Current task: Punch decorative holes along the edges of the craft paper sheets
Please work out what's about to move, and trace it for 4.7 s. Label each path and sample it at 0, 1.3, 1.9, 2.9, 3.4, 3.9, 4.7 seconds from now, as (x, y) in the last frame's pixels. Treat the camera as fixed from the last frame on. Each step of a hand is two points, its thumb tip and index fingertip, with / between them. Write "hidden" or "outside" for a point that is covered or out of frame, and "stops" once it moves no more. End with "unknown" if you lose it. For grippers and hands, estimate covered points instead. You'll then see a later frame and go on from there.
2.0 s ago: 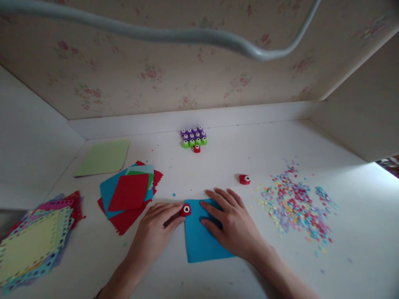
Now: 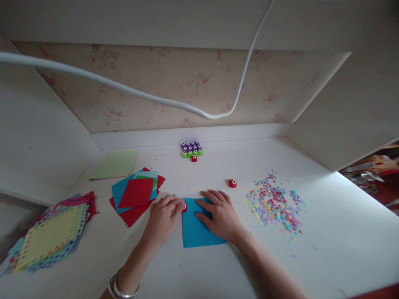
blue square paper sheet: (203, 222) (208, 234) (209, 235) (214, 235) (214, 240) stops
small red craft punch: (183, 207) (189, 209) (189, 210) (191, 207) (193, 208) (191, 207) (190, 205)
left hand: (182, 203)/(184, 203) (186, 213)/(190, 201) (187, 215)/(190, 204) (189, 211)/(191, 201) (190, 212)/(194, 203) (188, 209)/(193, 203) (186, 209)/(191, 203)
right hand: (198, 214)/(195, 202) (203, 207)/(202, 206) (204, 208)/(203, 206) (207, 206)/(204, 201) (206, 208)/(202, 207) (206, 208)/(203, 207) (207, 211)/(204, 210)

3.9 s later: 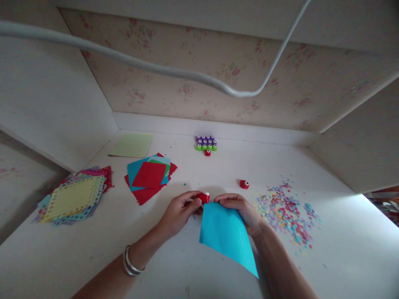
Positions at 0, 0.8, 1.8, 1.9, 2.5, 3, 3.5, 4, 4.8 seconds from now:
blue square paper sheet: (226, 233) (224, 236) (211, 233) (210, 232) (218, 223) stops
small red craft punch: (204, 198) (203, 196) (182, 180) (186, 182) (200, 197) (205, 199) (204, 200) (204, 198) (201, 197)
left hand: (203, 199)/(206, 194) (201, 198)/(204, 194) (179, 181)/(183, 178) (182, 183)/(187, 180) (197, 192)/(202, 197) (203, 199)/(203, 192) (206, 205)/(206, 195) (206, 202)/(207, 194) (204, 198)/(202, 194)
right hand: (220, 202)/(214, 200) (220, 205)/(216, 203) (217, 213)/(212, 197) (217, 210)/(212, 202) (209, 203)/(207, 189) (208, 206)/(204, 194) (208, 205)/(202, 198) (208, 203)/(202, 195) (213, 201)/(209, 197)

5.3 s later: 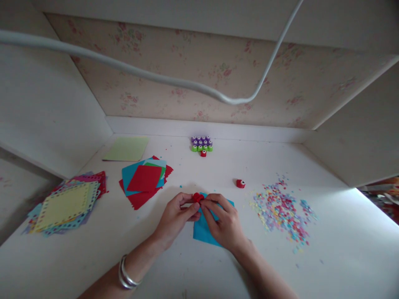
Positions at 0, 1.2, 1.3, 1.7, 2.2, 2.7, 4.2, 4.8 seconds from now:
right hand: (205, 208)/(198, 205) (207, 209)/(199, 205) (207, 209)/(199, 206) (210, 207)/(204, 208) (209, 205)/(203, 204) (202, 206)/(204, 193) (206, 203)/(202, 197) (208, 208)/(201, 205)

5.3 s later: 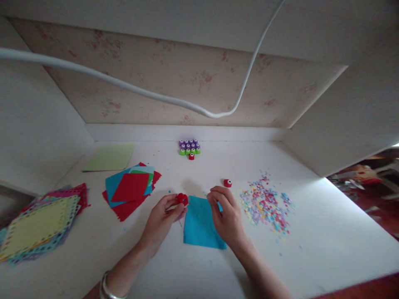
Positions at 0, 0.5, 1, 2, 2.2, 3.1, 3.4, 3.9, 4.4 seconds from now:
small red craft punch: (182, 199) (190, 207) (196, 222) (233, 184) stops
small red craft punch: (191, 156) (191, 156) (191, 156) (191, 156) (191, 156) (191, 156) (193, 158) (178, 200) (182, 201)
left hand: (185, 203)/(182, 196) (188, 209)/(192, 201) (196, 229)/(198, 212) (196, 242)/(201, 244) (196, 241)/(201, 244) (197, 240)/(204, 237) (196, 238)/(200, 236) (176, 210)/(179, 207) (183, 207)/(186, 197)
right hand: (213, 198)/(208, 198) (252, 210)/(251, 208) (197, 224)/(194, 213) (236, 186)/(234, 181) (240, 187)/(236, 179) (195, 161)/(192, 154) (191, 157)/(188, 157) (182, 202)/(174, 192) (207, 206)/(204, 199)

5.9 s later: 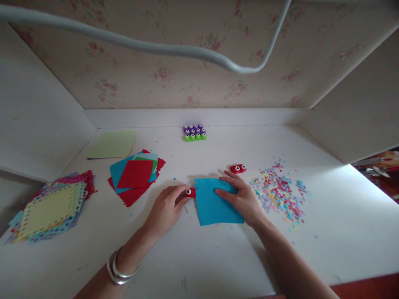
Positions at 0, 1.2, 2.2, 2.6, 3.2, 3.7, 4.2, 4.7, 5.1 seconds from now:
blue square paper sheet: (218, 201) (218, 203) (211, 207) stops
left hand: (187, 197)/(189, 188) (187, 197)/(189, 188) (192, 201)/(192, 191) (191, 200)/(192, 192) (192, 199)/(194, 190) (191, 191)/(193, 188) (195, 190)/(192, 198) (191, 191)/(191, 196) (191, 202)/(195, 192)
right hand: (217, 189)/(219, 178) (219, 188)/(219, 182) (209, 205)/(205, 194) stops

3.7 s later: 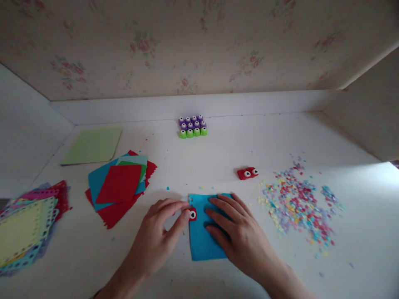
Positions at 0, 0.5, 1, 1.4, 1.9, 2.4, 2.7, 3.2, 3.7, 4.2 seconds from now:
blue square paper sheet: (212, 226) (213, 228) (213, 230) (213, 228) (214, 229) (229, 236) (215, 226) (206, 233) (206, 233) (207, 227)
small red craft punch: (192, 214) (194, 218) (188, 223) (188, 219) (183, 224) (172, 211) (170, 217) (182, 231) (157, 201) (163, 207)
left hand: (187, 213)/(189, 206) (193, 207)/(189, 218) (187, 212)/(188, 215) (188, 223)/(193, 209) (180, 225)/(185, 210) (173, 217)/(172, 198) (167, 221)/(176, 205) (176, 228)/(188, 213) (155, 206)/(159, 189) (166, 210)/(168, 196)
right hand: (211, 227)/(204, 214) (211, 228)/(204, 216) (210, 231)/(204, 219) (210, 230)/(204, 214) (221, 221)/(229, 182) (239, 223)/(231, 197) (222, 214)/(220, 194) (209, 230)/(201, 215) (212, 222)/(204, 211) (209, 219)/(210, 195)

